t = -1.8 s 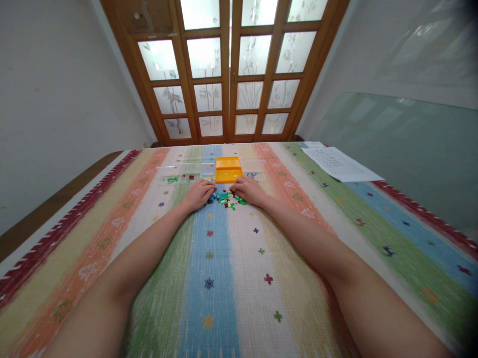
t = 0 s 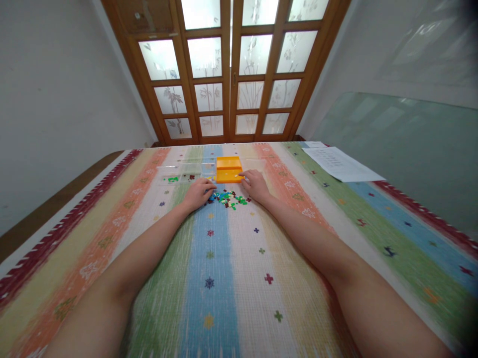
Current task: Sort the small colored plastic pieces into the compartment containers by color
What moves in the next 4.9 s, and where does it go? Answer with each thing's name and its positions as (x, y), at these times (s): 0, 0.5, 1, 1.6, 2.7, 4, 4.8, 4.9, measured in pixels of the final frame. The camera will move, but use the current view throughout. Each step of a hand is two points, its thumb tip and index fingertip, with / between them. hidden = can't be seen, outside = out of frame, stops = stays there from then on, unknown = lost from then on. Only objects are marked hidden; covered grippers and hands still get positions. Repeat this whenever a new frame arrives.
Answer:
small green plastic piece: hidden hidden hidden hidden (218, 193) (207, 186) (174, 178) (173, 178)
left hand: (213, 190)/(218, 190) (190, 176)/(195, 175) (200, 182)/(205, 180) (214, 194)/(220, 195) (217, 197)/(221, 196) (211, 190)/(211, 188) (172, 174)/(171, 174) (171, 174)/(169, 174)

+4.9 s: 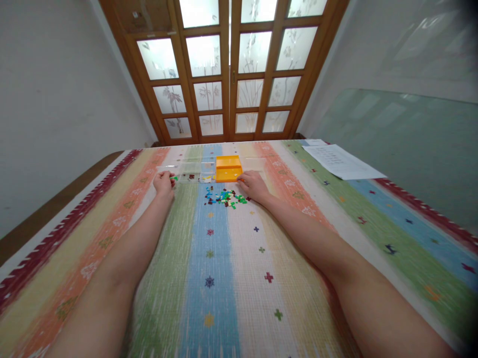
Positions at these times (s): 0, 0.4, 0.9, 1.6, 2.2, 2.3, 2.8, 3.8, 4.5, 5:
small dark brown plastic piece: (211, 188) (211, 188) (211, 187) (201, 185) (188, 176) (185, 176) hidden hidden hidden hidden
left hand: (170, 174)/(168, 174) (180, 175)/(181, 172) (208, 189)/(214, 187) (202, 188)/(203, 188) (194, 178)/(195, 177) (191, 177)/(191, 175) (192, 178)/(194, 174) (219, 202)/(222, 203) (182, 174)/(182, 173) (164, 175)/(165, 174)

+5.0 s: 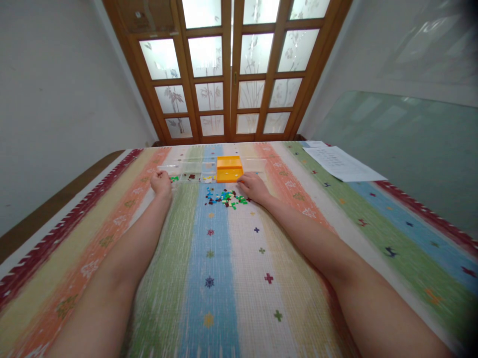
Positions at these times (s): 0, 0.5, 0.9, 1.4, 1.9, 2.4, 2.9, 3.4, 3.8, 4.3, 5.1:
small dark red plastic piece: (207, 204) (207, 204) (204, 201) (197, 187) (197, 187) (195, 186) (194, 185) (194, 180) (188, 176) hidden hidden
left hand: (165, 175)/(166, 174) (200, 194)/(201, 196) (204, 206)/(203, 203) (200, 192)/(199, 190) (198, 191)/(199, 192) (198, 191)/(196, 192) (196, 190)/(195, 191) (196, 183)/(196, 184) (190, 175)/(188, 172) (200, 181)/(203, 178) (204, 184)/(208, 183)
right hand: (239, 184)/(237, 184) (239, 183)/(237, 185) (238, 184)/(236, 185) (238, 184)/(236, 185) (239, 184)/(236, 185) (239, 184)/(236, 185) (239, 184)/(236, 185) (234, 191)/(230, 191) (232, 192)/(229, 193) (234, 187)/(233, 189) (245, 178)/(242, 178)

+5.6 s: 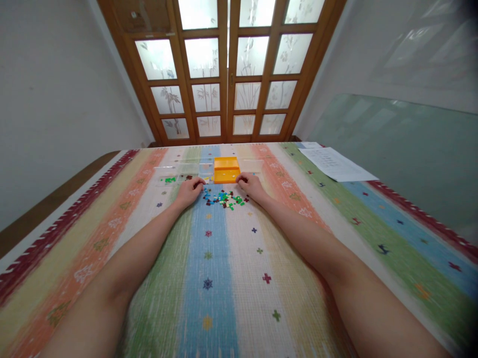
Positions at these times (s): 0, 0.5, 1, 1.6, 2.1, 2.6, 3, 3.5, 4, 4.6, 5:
left hand: (202, 185)/(206, 185) (205, 188)/(209, 189) (218, 195)/(224, 193) (217, 193)/(223, 194) (217, 193)/(223, 192) (216, 193)/(221, 192) (216, 194)/(222, 192) (216, 192)/(222, 191) (194, 175)/(198, 174) (206, 184)/(208, 178) (206, 183)/(209, 182)
right hand: (241, 182)/(237, 183) (239, 180)/(233, 178) (234, 190)/(230, 191) stops

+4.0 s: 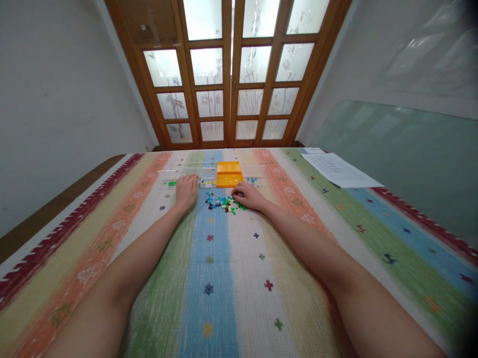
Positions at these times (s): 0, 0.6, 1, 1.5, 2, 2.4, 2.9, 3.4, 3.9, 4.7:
small blue plastic piece: hidden hidden hidden hidden hidden hidden hidden (230, 195) (246, 182) (256, 176)
left hand: (196, 179)/(200, 178) (208, 188)/(210, 183) (208, 187)/(211, 186) (207, 185)/(211, 185) (191, 180)/(194, 178) (205, 190)/(208, 190) (211, 196)/(213, 196) (211, 193)/(216, 192) (211, 195)/(216, 194) (214, 197)/(220, 199)
right hand: (235, 196)/(233, 198) (235, 196)/(233, 197) (235, 196)/(233, 197) (235, 196)/(233, 197) (235, 196)/(233, 197) (235, 196)/(233, 197) (231, 196)/(229, 196) (232, 197)/(230, 198) (246, 183)/(245, 182) (257, 175)/(254, 174)

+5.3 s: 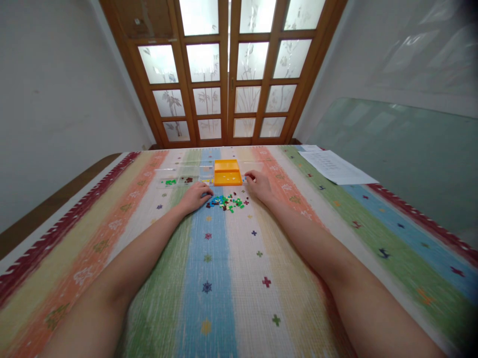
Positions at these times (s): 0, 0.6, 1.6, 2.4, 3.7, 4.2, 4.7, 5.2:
small dark brown plastic piece: (208, 206) (208, 206) (208, 206) (207, 203) (194, 182) (184, 181) hidden hidden
left hand: (211, 196)/(213, 197) (200, 183)/(201, 182) (187, 178)/(187, 174) (209, 207)/(209, 203) (196, 178)/(198, 180) (182, 175)/(183, 173) (218, 197)/(223, 197) (231, 213)/(235, 213)

